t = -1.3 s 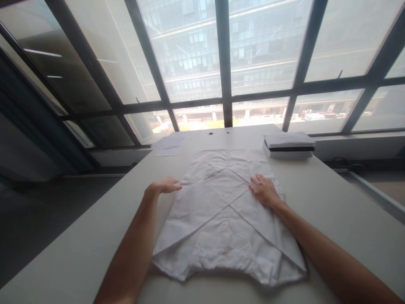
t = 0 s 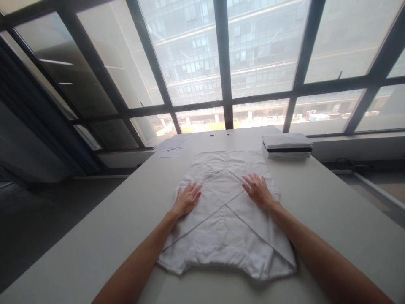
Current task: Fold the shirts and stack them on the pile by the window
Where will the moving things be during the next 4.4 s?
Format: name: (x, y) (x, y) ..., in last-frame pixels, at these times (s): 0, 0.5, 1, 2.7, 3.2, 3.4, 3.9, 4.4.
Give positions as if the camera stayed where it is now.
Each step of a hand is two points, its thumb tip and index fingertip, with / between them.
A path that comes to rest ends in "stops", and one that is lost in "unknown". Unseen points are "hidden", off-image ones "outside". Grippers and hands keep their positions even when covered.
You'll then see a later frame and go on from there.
left hand: (199, 193)/(201, 186) (199, 194)/(201, 187) (207, 201)/(216, 190) unknown
right hand: (244, 185)/(243, 178) (243, 185)/(242, 179) (217, 220)/(209, 205) (234, 195)/(231, 194) (234, 195)/(231, 195) (234, 195)/(231, 195) (233, 195)/(229, 193) (230, 197)/(229, 199)

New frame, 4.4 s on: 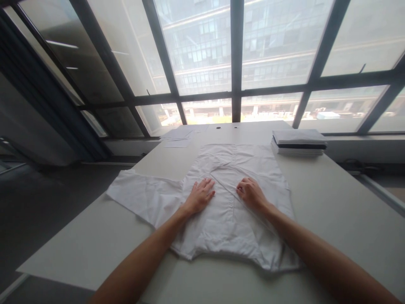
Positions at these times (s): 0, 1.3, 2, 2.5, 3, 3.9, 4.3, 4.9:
white long-sleeved shirt: (233, 194) (233, 195) (231, 195) (231, 196) (230, 194) (234, 193) (235, 192) (233, 177)
left hand: (214, 192)/(216, 183) (213, 191)/(215, 183) (213, 191)/(215, 182) (213, 190)/(215, 182) (213, 190)/(215, 182) (205, 190)/(208, 181) (208, 191)/(209, 181) (210, 178)/(210, 170)
right hand: (238, 189)/(237, 191) (244, 182)/(242, 185) (347, 199)/(346, 202) (323, 193)/(323, 184) (371, 178)/(379, 177) (307, 192)/(311, 184) (276, 199)/(276, 187) (269, 182)/(270, 172)

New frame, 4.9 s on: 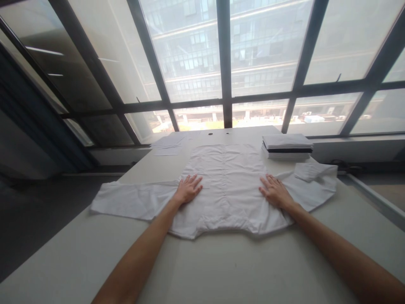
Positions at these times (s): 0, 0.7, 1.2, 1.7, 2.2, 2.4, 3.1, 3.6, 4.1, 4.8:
left hand: (202, 186)/(202, 178) (219, 194)/(222, 185) (220, 198)/(222, 189) (214, 193)/(218, 190) (212, 192)/(217, 190) (212, 192)/(217, 190) (212, 194)/(217, 193) stops
right hand: (261, 187)/(262, 178) (266, 183)/(262, 181) (260, 191)/(259, 195) stops

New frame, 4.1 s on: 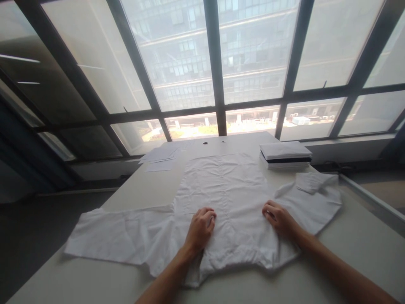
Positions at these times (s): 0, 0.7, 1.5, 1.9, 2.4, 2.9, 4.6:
white long-sleeved shirt: (225, 203) (225, 203) (225, 203) (224, 207) (223, 215) (224, 209) (224, 210)
left hand: (213, 218)/(218, 218) (214, 219)/(218, 218) (209, 234)/(209, 231) (211, 247)/(212, 229) (214, 291)/(227, 277) (229, 291)/(235, 244) unknown
right hand: (266, 213)/(265, 217) (267, 212)/(264, 216) (254, 226)/(261, 232) (252, 243)/(255, 240) (257, 273)/(258, 277) (241, 279)/(229, 235) (274, 202)/(269, 195)

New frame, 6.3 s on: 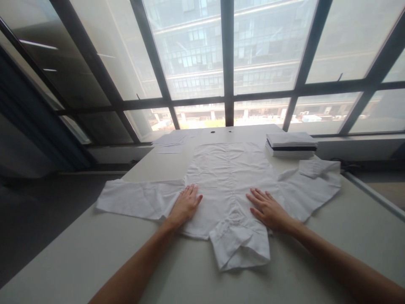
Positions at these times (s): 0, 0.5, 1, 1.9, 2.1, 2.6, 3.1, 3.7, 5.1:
left hand: (201, 196)/(199, 187) (221, 210)/(223, 197) (223, 216)/(226, 199) (222, 216)/(228, 203) (237, 229)/(245, 216) (249, 271)/(265, 250) (250, 265)/(263, 243) (226, 213)/(228, 198) (212, 202)/(212, 190)
right hand: (252, 209)/(246, 196) (253, 201)/(245, 191) (252, 208)/(244, 194) (255, 211)/(247, 200) (254, 211)/(246, 201) (254, 212)/(246, 200) (254, 214)/(243, 204) (256, 204)/(247, 194) (262, 197)/(260, 187)

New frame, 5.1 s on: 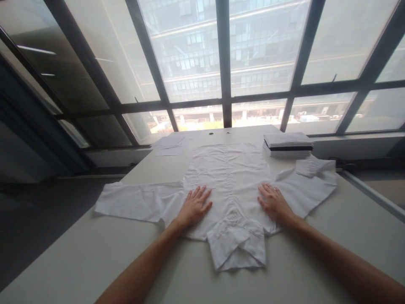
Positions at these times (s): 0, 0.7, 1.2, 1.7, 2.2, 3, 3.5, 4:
left hand: (211, 203)/(210, 191) (212, 215)/(211, 198) (223, 197)/(223, 185) stops
right hand: (260, 197)/(258, 187) (258, 199)/(256, 189) (249, 178)/(242, 177) (251, 178)/(240, 179) (291, 181)/(281, 179) (280, 156)/(269, 154) (263, 157)/(255, 156) (238, 171)/(229, 173)

